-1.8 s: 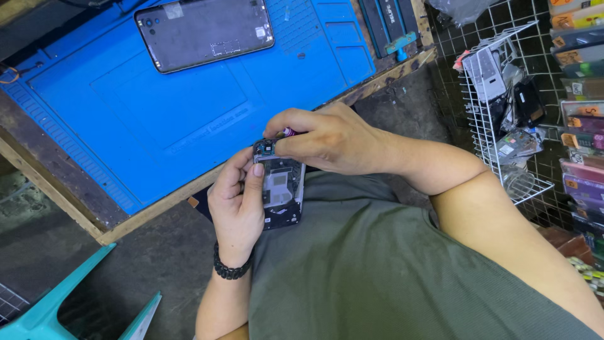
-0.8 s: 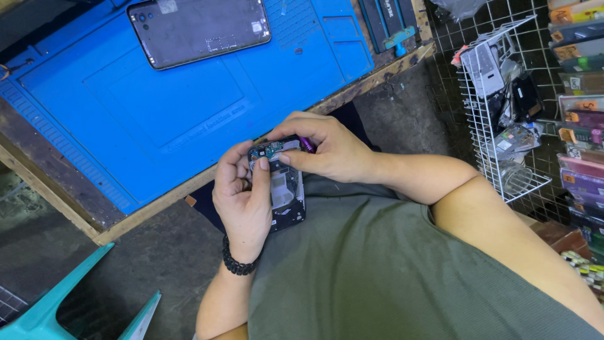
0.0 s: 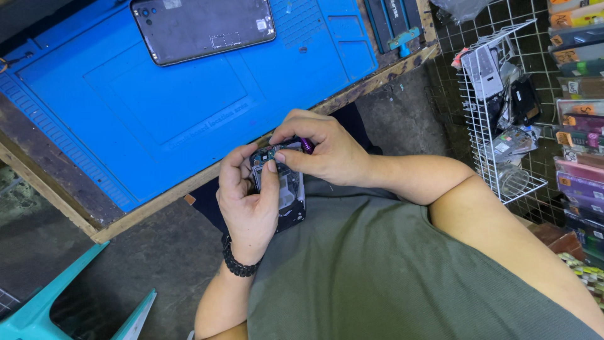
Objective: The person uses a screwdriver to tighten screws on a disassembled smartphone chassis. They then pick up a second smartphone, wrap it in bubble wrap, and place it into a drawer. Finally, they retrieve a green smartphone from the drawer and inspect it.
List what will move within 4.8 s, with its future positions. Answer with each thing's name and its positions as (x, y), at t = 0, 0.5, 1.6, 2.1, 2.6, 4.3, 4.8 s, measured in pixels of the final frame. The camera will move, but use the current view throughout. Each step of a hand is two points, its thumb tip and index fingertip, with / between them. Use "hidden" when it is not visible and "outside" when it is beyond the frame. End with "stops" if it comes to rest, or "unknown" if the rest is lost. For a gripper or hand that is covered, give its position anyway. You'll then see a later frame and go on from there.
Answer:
disassembled smartphone chassis: (284, 186) (284, 186) (287, 192) (284, 193) (286, 196) (180, 163) (164, 165)
left hand: (271, 163)/(253, 145) (270, 162)/(255, 146) (275, 163)/(259, 153) (272, 166)/(257, 155) (274, 168)/(258, 158) (143, 156)/(119, 139) (132, 155)/(110, 138)

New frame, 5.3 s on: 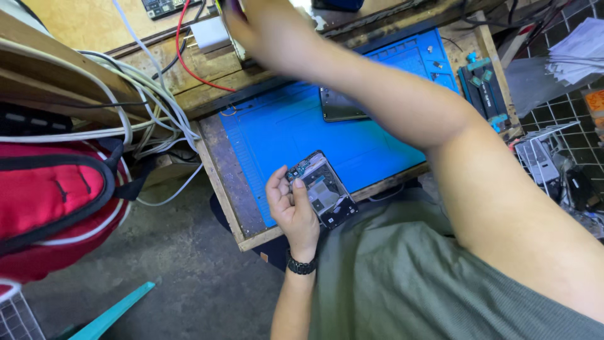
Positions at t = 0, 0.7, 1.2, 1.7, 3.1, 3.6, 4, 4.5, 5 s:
disassembled smartphone chassis: (322, 190) (316, 194) (319, 200) (319, 198) (317, 197) (316, 199) (317, 199) (317, 203) (307, 190)
purple precision screwdriver: hidden (354, 118) hidden hidden (340, 152) (338, 152) (337, 155) (336, 156) (334, 143)
small black phone speaker cover: hidden (323, 143) (310, 170) (311, 169) (302, 172) (301, 173) (303, 175) (302, 177) (300, 160)
left hand: (297, 180)/(286, 166) (296, 181)/(282, 165) (297, 184)/(287, 166) (299, 183)/(287, 166) (295, 186)/(285, 186) (293, 187)/(283, 188) (294, 185)/(284, 177) (293, 183)/(284, 178) (331, 187)/(297, 170)

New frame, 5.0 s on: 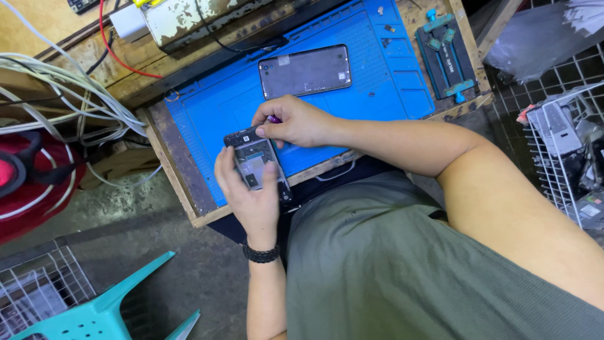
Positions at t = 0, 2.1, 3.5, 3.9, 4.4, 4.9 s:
disassembled smartphone chassis: (257, 168) (317, 118) stops
purple precision screwdriver: (273, 119) (346, 3) (315, 73) (319, 87) (343, 109) (344, 117)
small black phone speaker cover: (243, 138) (317, 126) stops
left hand: (268, 163)/(229, 149) (304, 98)/(300, 94) (287, 133)/(291, 130) (292, 134)/(297, 132) (299, 141)/(307, 145) (296, 137)/(308, 141)
right hand: (258, 133)/(255, 133) outside (323, 63)/(325, 45) (318, 78)/(319, 59) (350, 108)/(358, 85) (355, 121)/(369, 100)

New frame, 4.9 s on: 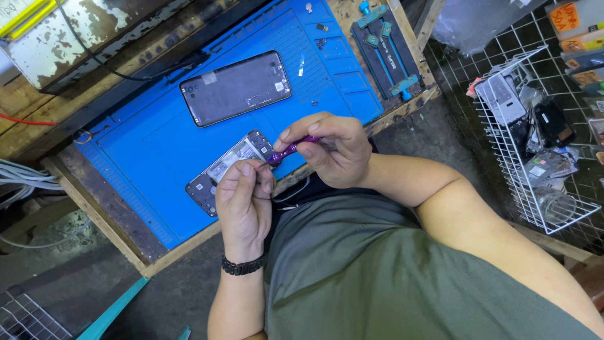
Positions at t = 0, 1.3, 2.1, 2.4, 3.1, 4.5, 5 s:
left hand: (244, 166)/(259, 168) (252, 164)/(258, 163) (253, 175)/(263, 148) (253, 175)/(262, 146) (254, 177)/(262, 151) (262, 173)/(254, 156) (263, 172)/(259, 152)
right hand: (304, 149)/(315, 128) (284, 157)/(299, 136) (265, 150)/(267, 137) (264, 150)/(265, 136) (259, 151)/(258, 136) (262, 153)/(263, 140) (261, 158)/(262, 147)

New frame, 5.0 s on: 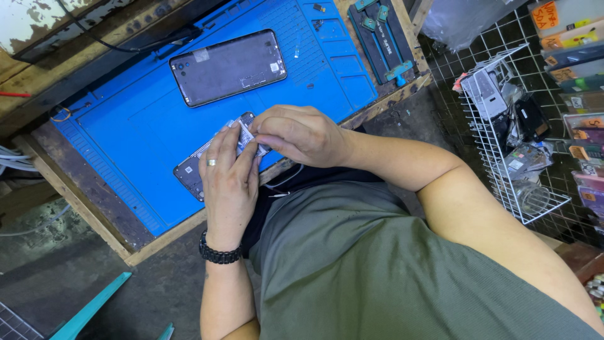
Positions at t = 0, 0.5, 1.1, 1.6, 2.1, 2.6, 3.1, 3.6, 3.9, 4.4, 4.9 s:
dark phone back cover: (228, 68) (228, 68) (228, 68) (228, 68) (228, 68) (228, 68) (228, 68) (228, 68) (231, 66) (216, 83) (128, 140)
purple precision screwdriver: hidden hidden hidden hidden hidden hidden hidden (326, 104) (356, 85) stops
left hand: (259, 158)/(254, 136) (258, 157)/(254, 139) (259, 158)/(255, 140) (260, 159)/(254, 140) (259, 161)/(251, 140) (260, 164)/(236, 132) (250, 161)/(230, 133) (203, 115)/(179, 76) (209, 113)/(173, 51) (203, 123)/(171, 73) (145, 185)/(82, 177)
right hand: (259, 141)/(261, 129) (261, 141)/(261, 131) (257, 152)/(254, 137) (258, 150)/(267, 137) (258, 153)/(259, 140) (258, 150)/(262, 139) (277, 142)/(278, 133) (336, 107)/(330, 94) (267, 92)/(250, 78) (258, 89)/(249, 82) (266, 124)/(242, 112)

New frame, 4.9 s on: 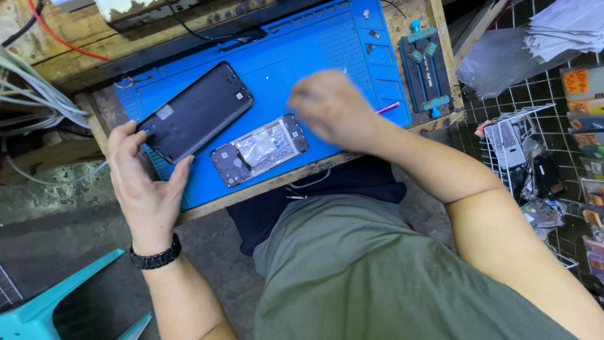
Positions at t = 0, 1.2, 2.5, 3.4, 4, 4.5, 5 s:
disassembled smartphone chassis: (260, 150) (260, 150) (253, 134) (246, 130) (243, 126) (234, 130) (228, 134)
dark phone back cover: (193, 113) (240, 115) (242, 116) (240, 77) (228, 114) (224, 123) (222, 129)
left hand: (189, 159)/(144, 138) (229, 176)/(183, 141) (208, 154)/(180, 137) (177, 133)/(186, 123) (207, 133)/(194, 121) (209, 136)/(176, 123) (200, 140)/(156, 118)
right hand: (307, 125)/(290, 110) (267, 103)/(258, 97) (269, 122)/(244, 109) (273, 64)/(249, 64) (259, 118)/(235, 103) (257, 135)/(230, 114) (259, 155)/(228, 129)

